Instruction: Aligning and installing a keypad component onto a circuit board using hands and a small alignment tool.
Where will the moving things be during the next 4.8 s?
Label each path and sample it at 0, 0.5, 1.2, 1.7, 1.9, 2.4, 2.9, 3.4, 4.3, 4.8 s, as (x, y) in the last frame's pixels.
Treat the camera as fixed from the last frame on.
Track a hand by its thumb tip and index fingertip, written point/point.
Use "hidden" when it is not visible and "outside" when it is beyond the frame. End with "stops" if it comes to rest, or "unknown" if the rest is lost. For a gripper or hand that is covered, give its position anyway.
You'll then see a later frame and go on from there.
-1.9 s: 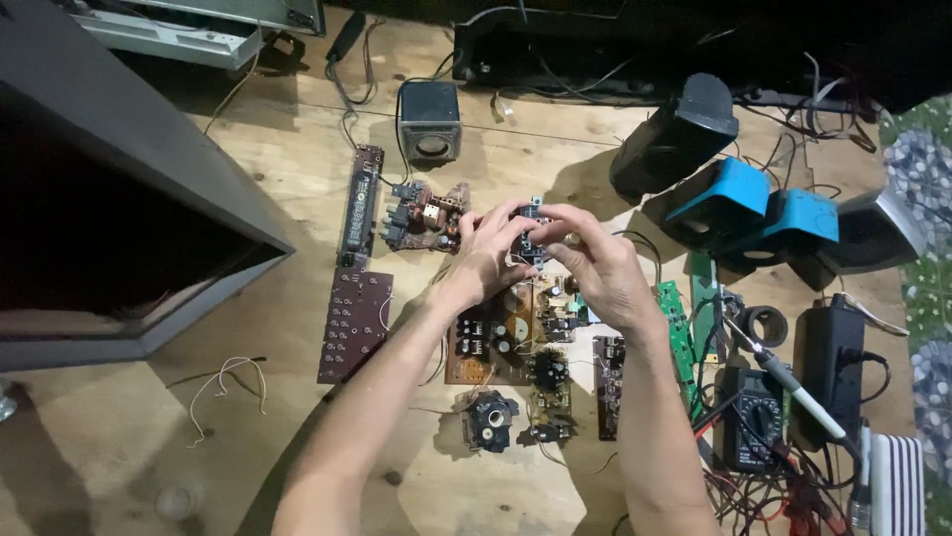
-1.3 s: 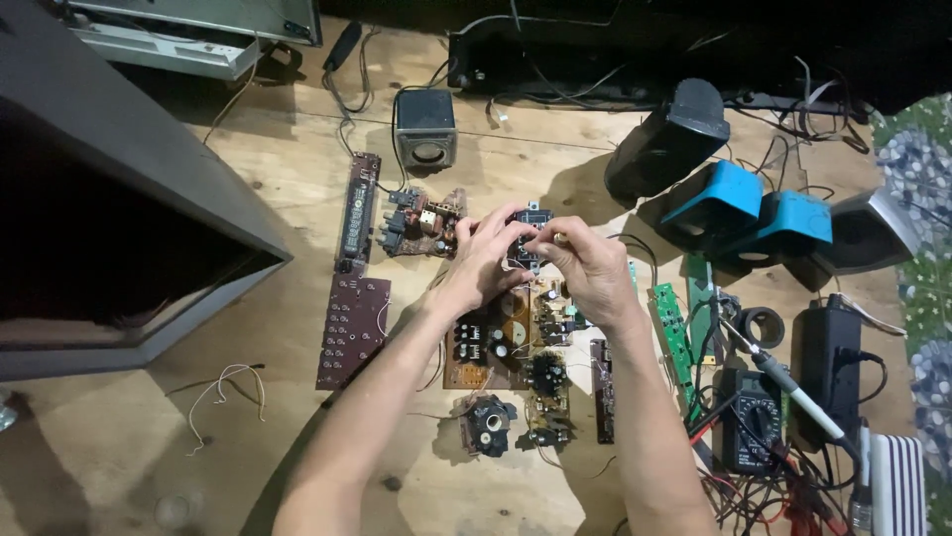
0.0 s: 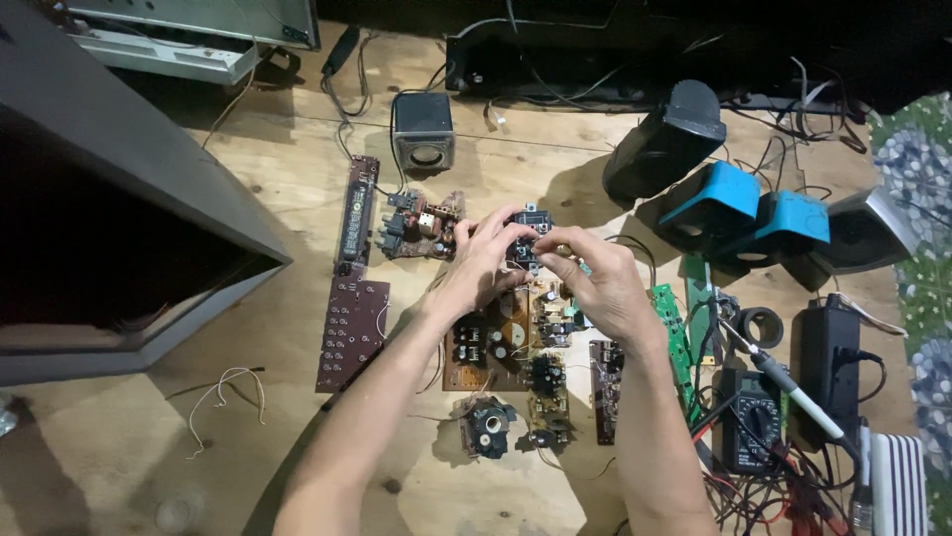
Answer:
small clear-handled screwdriver with brass cap: (553, 249) (550, 255) (554, 249) (556, 238) (553, 234) (562, 242) (656, 220) (584, 222) stops
left hand: (526, 285)/(534, 240) (526, 285)/(532, 240) (528, 286)/(532, 240) (530, 283)/(535, 237) (531, 283)/(533, 236) (531, 285)/(536, 239) (526, 283)/(535, 236) (526, 285)/(522, 222) stops
right hand: (541, 254)/(534, 243) (545, 263)/(531, 243) (540, 255)/(529, 238) (541, 243)/(540, 239) (540, 237)/(540, 235) (558, 252)/(552, 237) (635, 215)/(642, 212) (582, 216)/(581, 208) (580, 213)/(581, 205) (569, 220)/(572, 211)

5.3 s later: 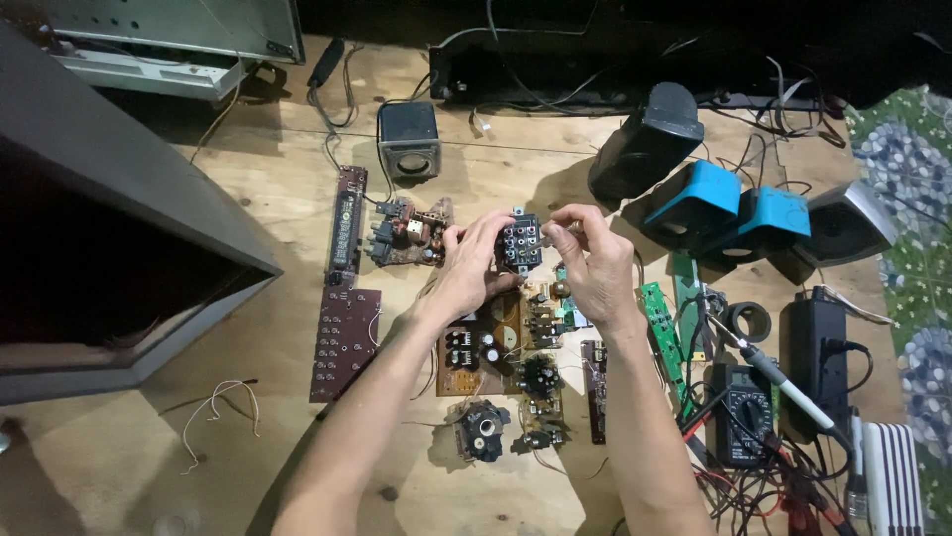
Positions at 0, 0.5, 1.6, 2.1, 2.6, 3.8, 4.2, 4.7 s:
small clear-handled screwdriver with brass cap: (565, 228) (565, 229) (703, 231) (564, 233) (560, 233) (538, 241) (559, 252) (597, 122)
right hand: (552, 225)/(555, 216) (548, 227)/(552, 216) (680, 225)/(685, 212) (551, 237)/(553, 225) (546, 236)/(548, 224) (530, 249)/(524, 228) (561, 236)/(575, 185) (606, 62)/outside

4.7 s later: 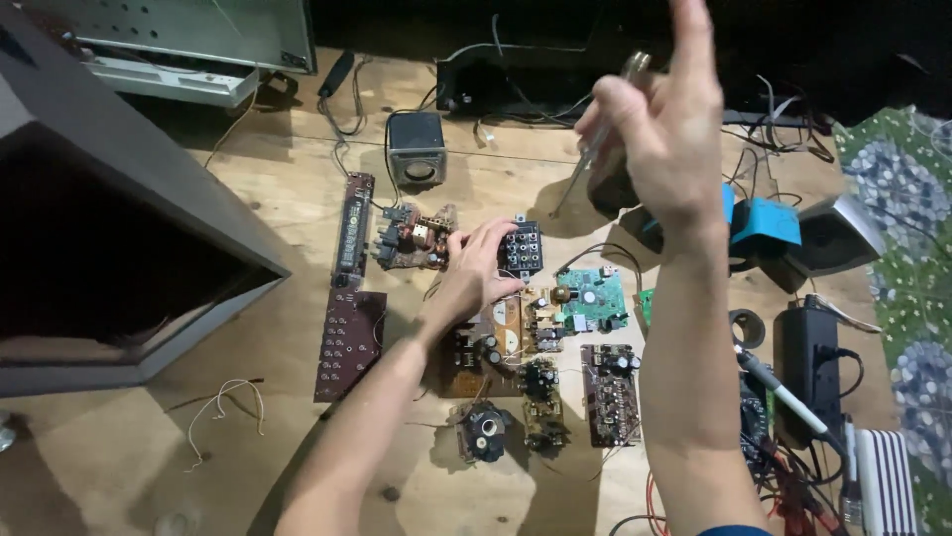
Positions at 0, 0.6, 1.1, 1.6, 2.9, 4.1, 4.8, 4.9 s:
small clear-handled screwdriver with brass cap: (599, 131) (577, 214) (563, 207) (560, 208) (535, 187) (535, 190) (591, 208) (577, 219)
right hand: (608, 76)/outside (574, 204)/(575, 190) (560, 202)/(561, 189) (560, 201)/(562, 187) (519, 177)/(527, 176) (525, 172)/(533, 174) (591, 187)/(589, 182) (581, 198)/(581, 194)

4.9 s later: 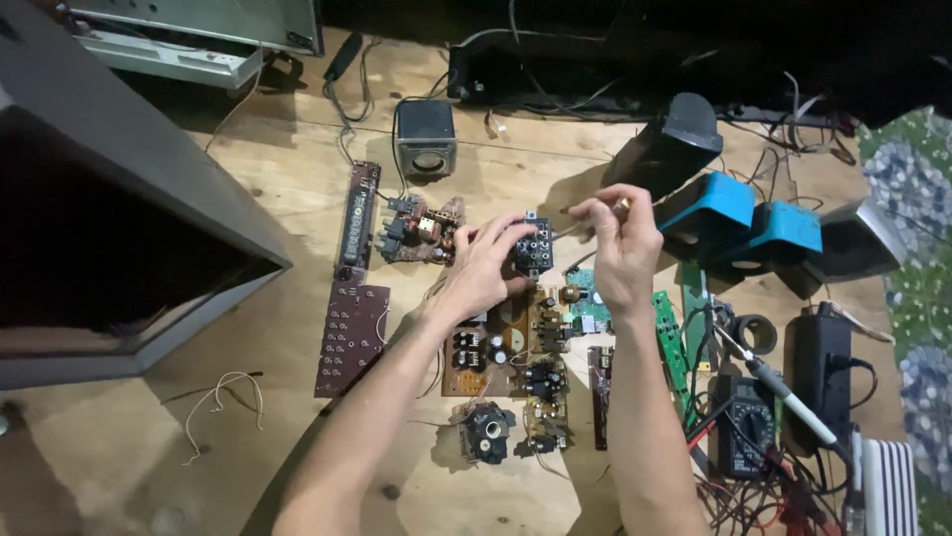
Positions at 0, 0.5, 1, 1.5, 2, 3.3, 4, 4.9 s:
small clear-handled screwdriver with brass cap: (592, 220) (565, 197) (549, 183) (554, 186) (534, 191) (538, 193) (535, 194) (544, 193)
right hand: (597, 198)/(597, 194) (573, 178)/(573, 172) (544, 170)/(540, 157) (550, 162)/(552, 163) (548, 140)/(530, 178) (540, 152)/(525, 151) (523, 155)/(514, 154) (568, 124)/(540, 140)

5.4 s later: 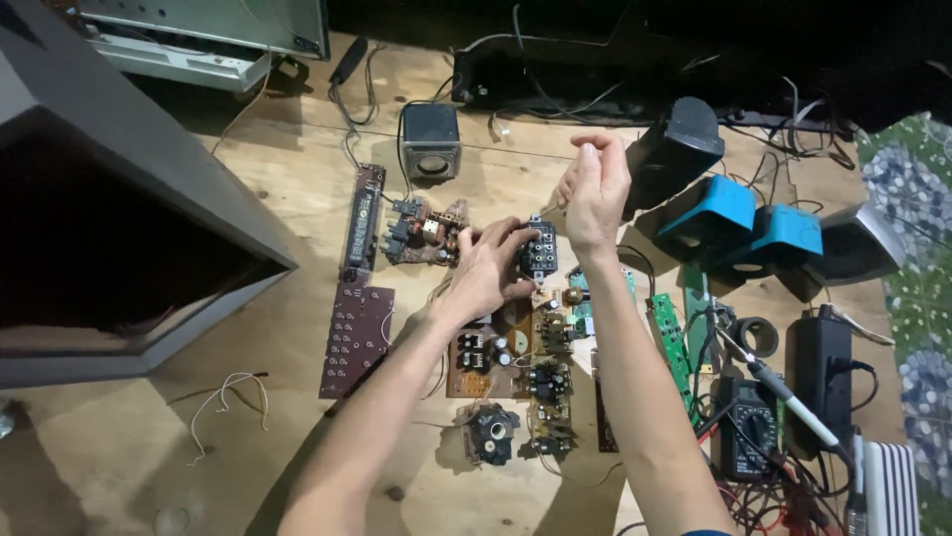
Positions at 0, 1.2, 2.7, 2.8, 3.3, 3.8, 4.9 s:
right hand: (591, 147)/(576, 139) (546, 146)/(529, 149) (600, 124)/(565, 139) (592, 125)/(557, 148) (569, 143)/(554, 155) (558, 155)/(553, 148) (567, 162)/(562, 156)

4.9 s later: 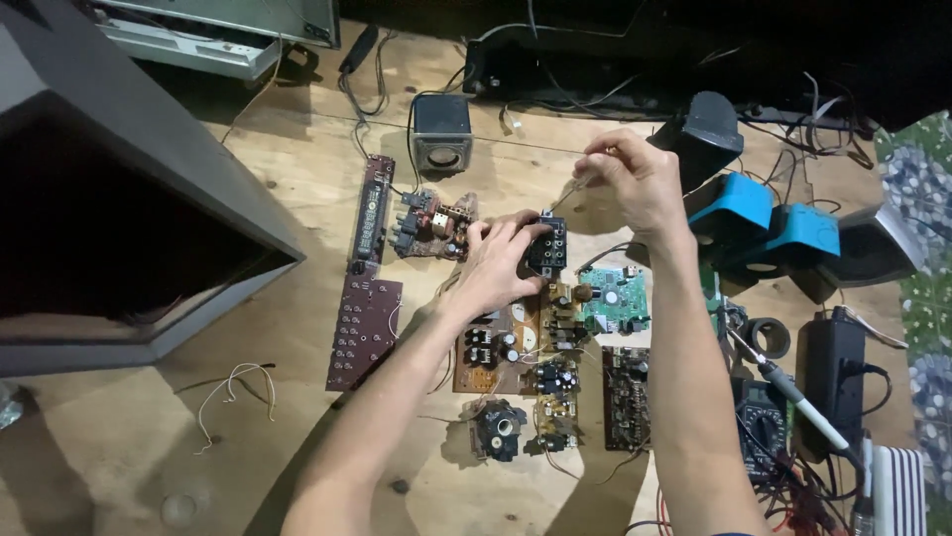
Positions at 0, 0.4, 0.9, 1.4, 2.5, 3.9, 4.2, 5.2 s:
small clear-handled screwdriver with brass cap: (579, 182) (570, 184) (568, 183) (569, 178) (576, 180) (617, 239) (606, 236) (595, 234)
right hand: (582, 156)/(578, 150) (559, 173)/(555, 152) (567, 157)/(572, 159) (562, 164)/(553, 142) (570, 153)/(573, 158) (628, 213)/(623, 212) (609, 212)/(606, 210) (594, 216)/(592, 212)

